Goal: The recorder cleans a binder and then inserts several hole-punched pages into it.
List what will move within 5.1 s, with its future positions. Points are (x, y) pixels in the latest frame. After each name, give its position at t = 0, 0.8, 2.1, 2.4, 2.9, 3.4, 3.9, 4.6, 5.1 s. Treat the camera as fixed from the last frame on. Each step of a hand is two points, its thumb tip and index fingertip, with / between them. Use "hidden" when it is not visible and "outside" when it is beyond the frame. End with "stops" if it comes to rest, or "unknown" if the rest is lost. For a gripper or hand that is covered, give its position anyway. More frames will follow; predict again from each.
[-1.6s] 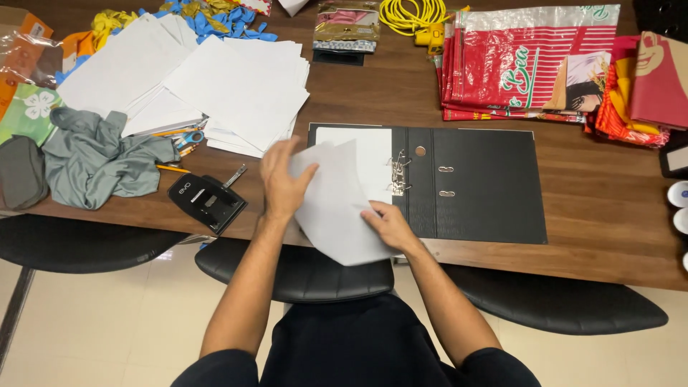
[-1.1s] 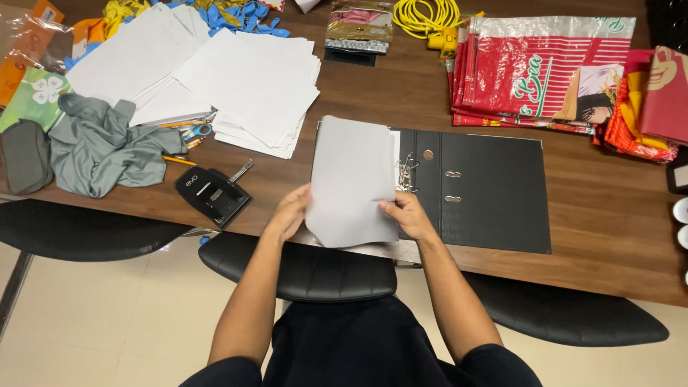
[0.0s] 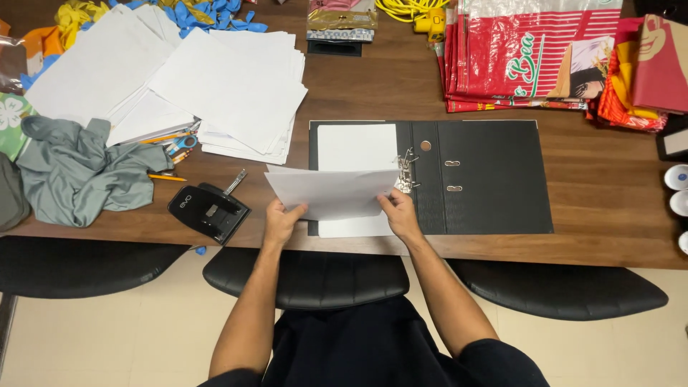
hole-punched white sheets: (334, 192) (348, 174) (356, 181) (351, 174) stops
hole-punched white sheets: (228, 90) (228, 90) (228, 90) (228, 90) (228, 90) (228, 90) (229, 97) (282, 190) (298, 177)
left hand: (305, 205)/(304, 194) (319, 175)/(319, 170) (323, 196)/(308, 175) (334, 226)/(332, 203) (285, 192)/(285, 189) (267, 152)/(269, 136) (253, 143)/(259, 137) (261, 240)/(274, 224) (273, 177)/(272, 168)
right hand: (378, 197)/(374, 194) (387, 215)/(380, 213) (399, 215)/(403, 204) (374, 228)/(378, 211) (347, 219)/(350, 211) (308, 231)/(309, 226) (307, 212)/(303, 214) (316, 186)/(319, 189) (338, 179)/(335, 184)

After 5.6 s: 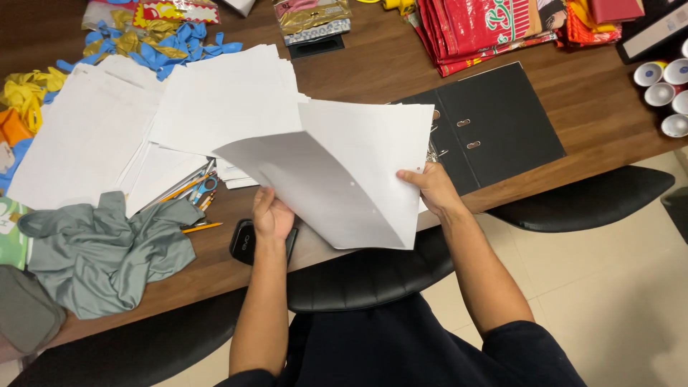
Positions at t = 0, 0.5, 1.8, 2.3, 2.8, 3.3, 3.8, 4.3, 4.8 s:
hole-punched white sheets: (339, 172) (349, 194) (376, 198) (379, 160) (381, 155) (388, 157) stops
left hand: (268, 189)/(272, 182) (304, 184)/(301, 178) (348, 215)/(341, 204) (359, 184)/(355, 180) (366, 177)/(362, 171) (376, 169)/(374, 168) stops
right hand: (400, 173)/(395, 167) (387, 178)/(381, 174) (414, 189)/(407, 184) (424, 182)/(417, 182) (429, 183)/(422, 180) (429, 186)/(422, 184) (430, 185)/(424, 184) (429, 173)/(419, 176) (423, 176)/(415, 179)

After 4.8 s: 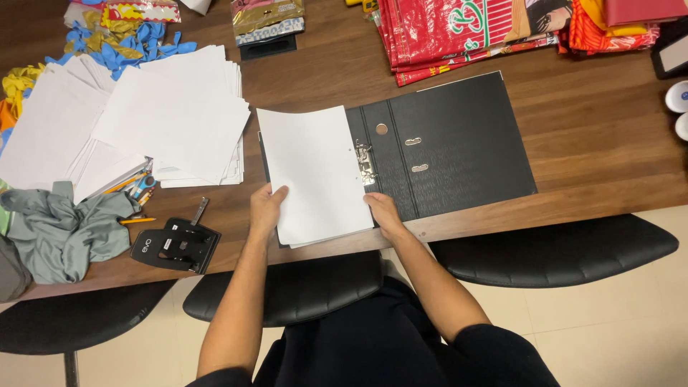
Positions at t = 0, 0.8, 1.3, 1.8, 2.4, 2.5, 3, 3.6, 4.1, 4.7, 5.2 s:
hole-punched white sheets: (316, 175) (309, 176) (310, 175) (304, 178) (292, 173) stops
hole-punched white sheets: (173, 119) (173, 119) (173, 119) (173, 119) (173, 119) (173, 119) (173, 119) (176, 133) (267, 214) (234, 208) (217, 188)
left hand: (285, 187)/(290, 185) (282, 192)/(286, 187) (284, 206)/(281, 190) (292, 211)/(290, 196) (299, 231)/(286, 210) (307, 241)/(302, 225) (246, 214)/(251, 212) (217, 182)/(224, 183) (249, 259)/(258, 252) (219, 202)/(220, 187) (194, 201)/(198, 187)
right hand: (365, 196)/(359, 197) (356, 185)/(354, 193) (357, 187)/(355, 187) (337, 205)/(336, 190) (332, 223)/(334, 202) (332, 224)/(333, 206) (300, 220)/(302, 204) (274, 211)/(276, 209) (307, 199)/(313, 201) (267, 203)/(275, 197) (264, 203)/(273, 191)

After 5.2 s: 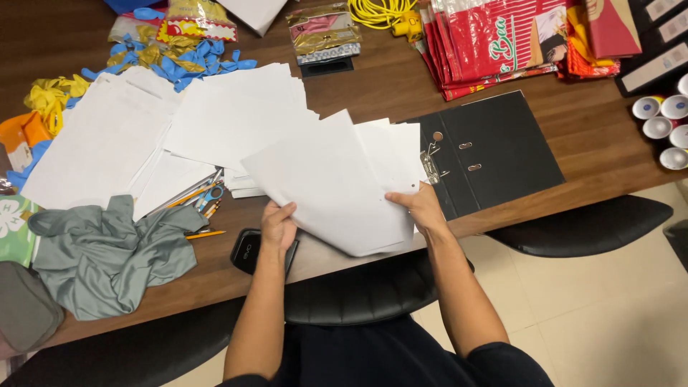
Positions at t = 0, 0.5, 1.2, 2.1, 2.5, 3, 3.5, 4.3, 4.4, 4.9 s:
hole-punched white sheets: (335, 185) (346, 203) (352, 236) (399, 181) (408, 173) (413, 166) (415, 163) (420, 166) (417, 166) (403, 159)
left hand: (293, 204)/(294, 191) (309, 208)/(305, 190) (320, 235)/(317, 227) (360, 198)/(358, 195) (374, 180)/(370, 179) (380, 173)/(376, 172) (375, 176)/(372, 176) (372, 209)/(361, 195) (376, 202)/(365, 189) (383, 202)/(375, 184)
right hand: (390, 195)/(390, 185) (382, 202)/(378, 194) (386, 221)/(380, 216) (428, 207)/(420, 205) (423, 194)/(416, 193) (422, 191)/(414, 191) (422, 191)/(414, 191) (425, 180)/(422, 164) (417, 181)/(417, 164) (403, 191)/(405, 169)

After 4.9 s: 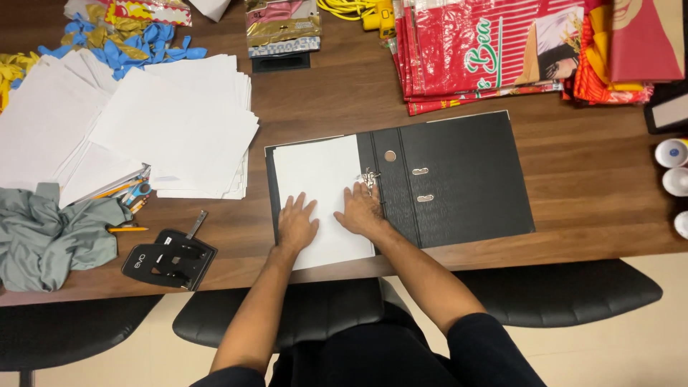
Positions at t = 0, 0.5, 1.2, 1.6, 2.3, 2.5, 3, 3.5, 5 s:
hole-punched white sheets: (175, 125) (175, 125) (175, 125) (192, 128) (247, 220) (243, 225) (245, 228) (239, 221) (327, 196)
left hand: (317, 221)/(314, 199) (320, 238)/(315, 220) (228, 196)/(222, 172) (227, 187)/(233, 182) (217, 271)/(232, 262) (228, 242)/(234, 226) (227, 223)/(241, 207) (211, 233)/(211, 215) (302, 223)/(303, 216)
right hand: (337, 214)/(350, 188) (321, 239)/(328, 212) (293, 246)/(299, 224) (286, 241)/(290, 233) (294, 214)/(291, 214) (284, 223)/(286, 223) (277, 246)/(283, 236) (296, 239)/(297, 228) (378, 239)/(372, 240)

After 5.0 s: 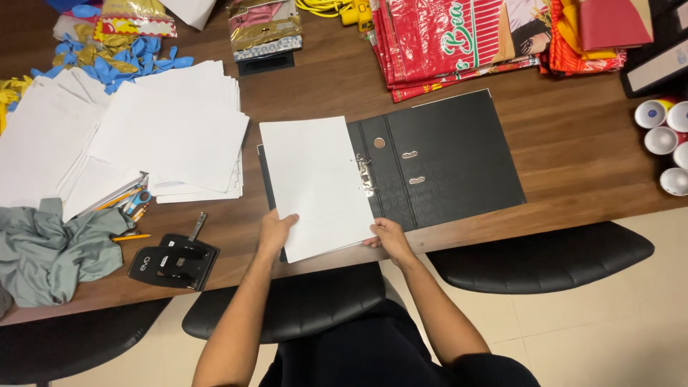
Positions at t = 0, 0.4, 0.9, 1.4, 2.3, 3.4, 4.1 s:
left hand: (296, 216)/(297, 209) (297, 215)/(298, 210) (302, 213)/(302, 207) (304, 211)/(304, 206) (305, 208)/(302, 201) (303, 206)/(301, 201) (314, 250)/(308, 236)
right hand: (371, 224)/(365, 226) (371, 227)/(366, 229) (374, 224)/(367, 226) (374, 223)/(367, 226) (372, 225)/(365, 225) (369, 225)/(362, 226) (380, 221)/(376, 216)

